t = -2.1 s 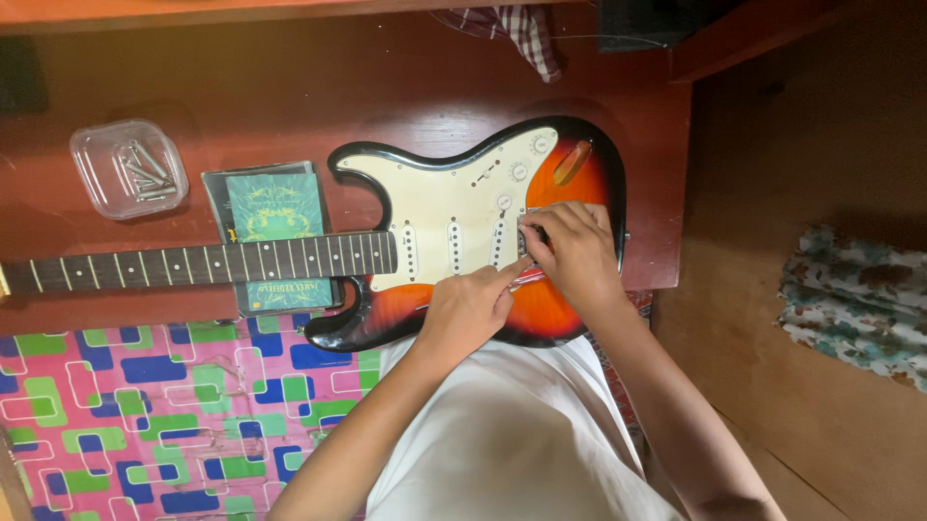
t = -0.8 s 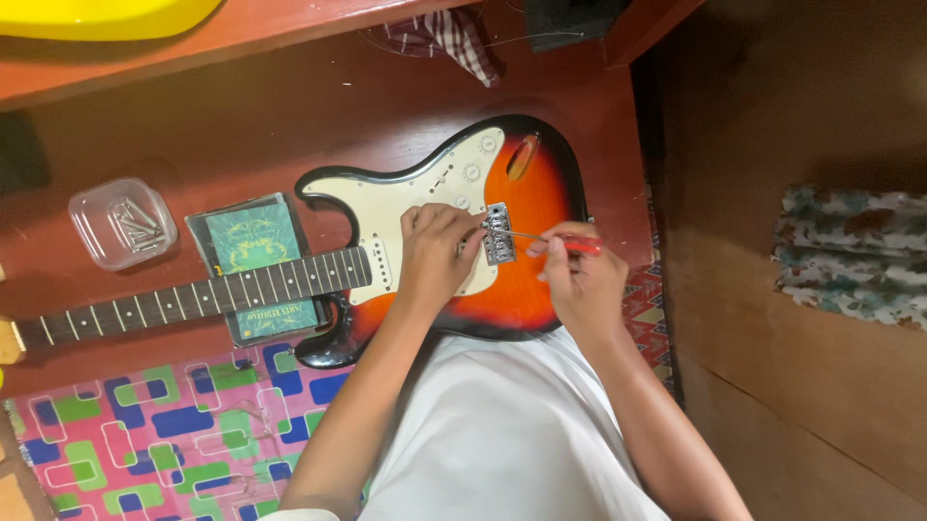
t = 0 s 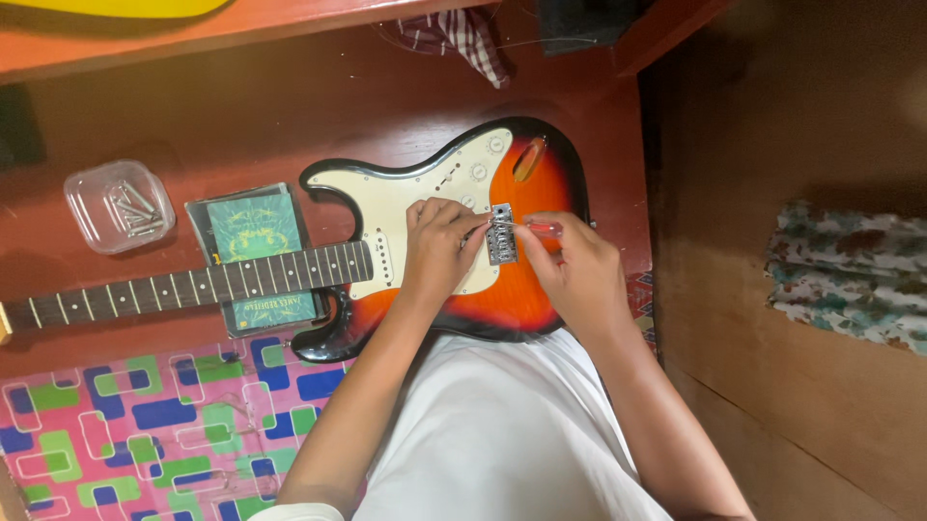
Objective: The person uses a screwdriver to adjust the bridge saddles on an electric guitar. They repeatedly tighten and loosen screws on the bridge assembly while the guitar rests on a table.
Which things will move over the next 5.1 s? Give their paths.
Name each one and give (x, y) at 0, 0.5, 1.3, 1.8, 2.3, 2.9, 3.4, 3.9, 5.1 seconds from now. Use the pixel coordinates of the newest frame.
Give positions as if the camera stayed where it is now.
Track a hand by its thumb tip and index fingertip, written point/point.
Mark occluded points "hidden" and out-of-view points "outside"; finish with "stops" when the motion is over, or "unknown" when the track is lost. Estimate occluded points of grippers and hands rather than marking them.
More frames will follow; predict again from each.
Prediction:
red-handled screwdriver: (539, 227) (523, 226) (506, 207) (509, 201) (514, 193) (512, 209) (513, 203) stops
left hand: (486, 228)/(489, 220) (501, 232)/(505, 191) (515, 223)/(507, 201) (514, 212)/(513, 191) (520, 204)/(526, 177) (513, 225)/(529, 199) (518, 216)/(530, 187) (520, 213)/(524, 188) (520, 211)/(520, 199)
right hand: (519, 232)/(532, 227) (515, 224)/(539, 241) (504, 212)/(507, 200) (503, 210)/(510, 195) (509, 214)/(510, 197) (503, 218)/(513, 205) (509, 210)/(526, 200) (508, 206)/(520, 194) (507, 222)/(507, 180)

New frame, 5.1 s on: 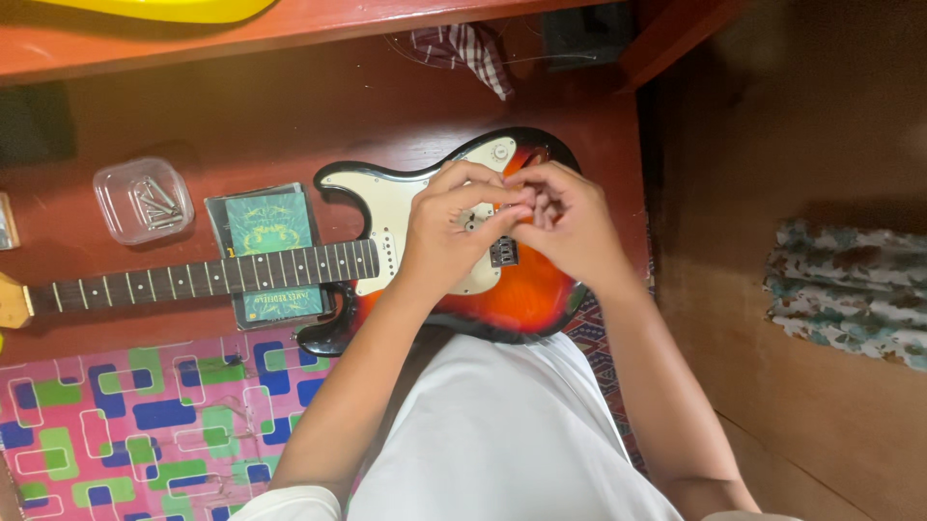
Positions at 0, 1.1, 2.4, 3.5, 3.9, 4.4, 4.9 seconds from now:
left hand: (522, 210)/(522, 198) (526, 221)/(522, 200) (513, 217)/(530, 202) (535, 216)/(540, 192) (528, 207)/(536, 187) (509, 208)/(524, 186) (510, 204)/(526, 179)
right hand: (510, 223)/(511, 183) (513, 226)/(517, 184) (512, 227)/(517, 206) (511, 211)/(526, 201) (513, 207)/(534, 200) (516, 218)/(515, 190) (518, 215)/(520, 198)

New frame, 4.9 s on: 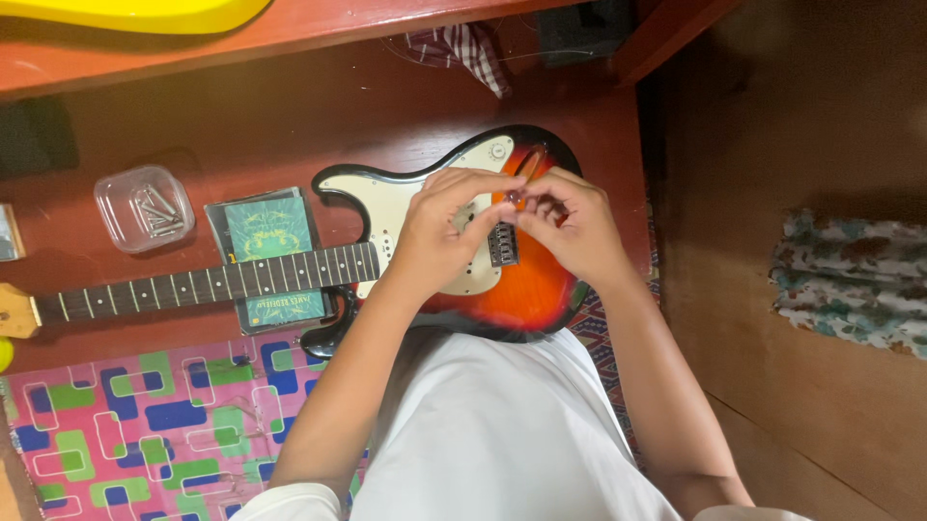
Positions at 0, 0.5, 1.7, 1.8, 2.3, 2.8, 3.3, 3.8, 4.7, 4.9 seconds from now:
left hand: (507, 207)/(522, 182) (515, 210)/(528, 181) (527, 214)/(523, 195) (519, 212)/(517, 194) (517, 209)/(513, 193) (517, 208)/(515, 190) (524, 213)/(528, 195) stops

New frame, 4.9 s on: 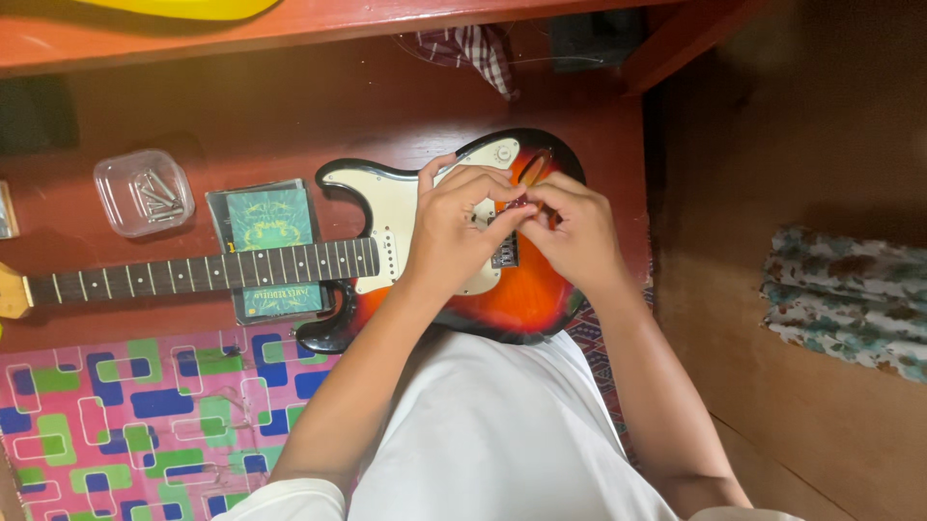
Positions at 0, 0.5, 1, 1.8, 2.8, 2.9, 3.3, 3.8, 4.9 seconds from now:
red-handled screwdriver: (519, 203) (489, 164) (233, 282) hidden hidden hidden hidden (172, 266) (465, 285)
clear plastic tub of screws: (143, 192) (143, 192) (143, 192) (163, 193) (169, 185) (167, 191) (146, 194) (154, 196) (154, 196)
small silver screw: hidden hidden hidden hidden hidden hidden hidden (230, 254) (496, 252)
left hand: (530, 210)/(524, 194) (495, 180)/(502, 151) (253, 257)/(260, 236) outside outside outside/(23, 219) outside/(3, 200) (211, 261)/(212, 256) (474, 280)/(482, 270)
right hand: (524, 207)/(522, 207) (504, 220)/(526, 189) (415, 236)/(405, 228) (182, 187)/(190, 186) (175, 198)/(187, 204) (181, 198)/(190, 209) (148, 202)/(158, 194) (238, 262)/(232, 246) (500, 256)/(504, 254)

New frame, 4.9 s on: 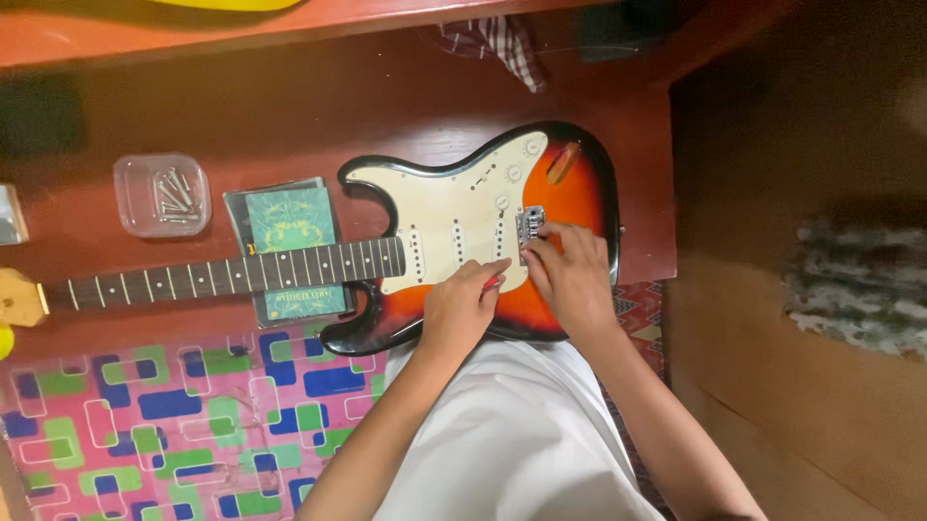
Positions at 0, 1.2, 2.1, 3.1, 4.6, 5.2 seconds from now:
red-handled screwdriver: (491, 284) (601, 255) (603, 249) (577, 259) (581, 254) (579, 241)
left hand: (500, 279)/(508, 268) (605, 270)/(623, 228) (527, 257)/(530, 252) (524, 259)/(527, 255) (596, 266)/(605, 244) (587, 256)/(598, 234)
right hand: (528, 253)/(531, 251) (581, 257)/(581, 271) (590, 246)/(576, 252) (558, 258)/(558, 257) (571, 255)/(582, 244) (573, 264)/(574, 254)

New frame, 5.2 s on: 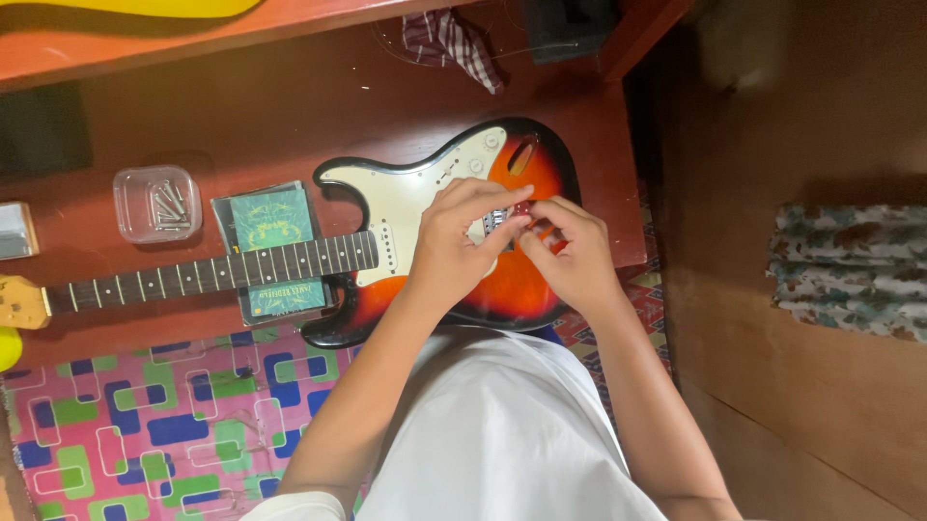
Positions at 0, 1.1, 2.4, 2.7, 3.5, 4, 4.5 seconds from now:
red-handled screwdriver: (520, 208) (523, 222) (517, 229) (515, 220) (513, 227) (504, 223) (501, 229)
left hand: (524, 219)/(529, 195) (532, 234)/(533, 210) (530, 247)/(530, 214) (522, 235)/(519, 197) (518, 246)/(521, 217) (508, 240)/(507, 223) (505, 239)/(512, 216)

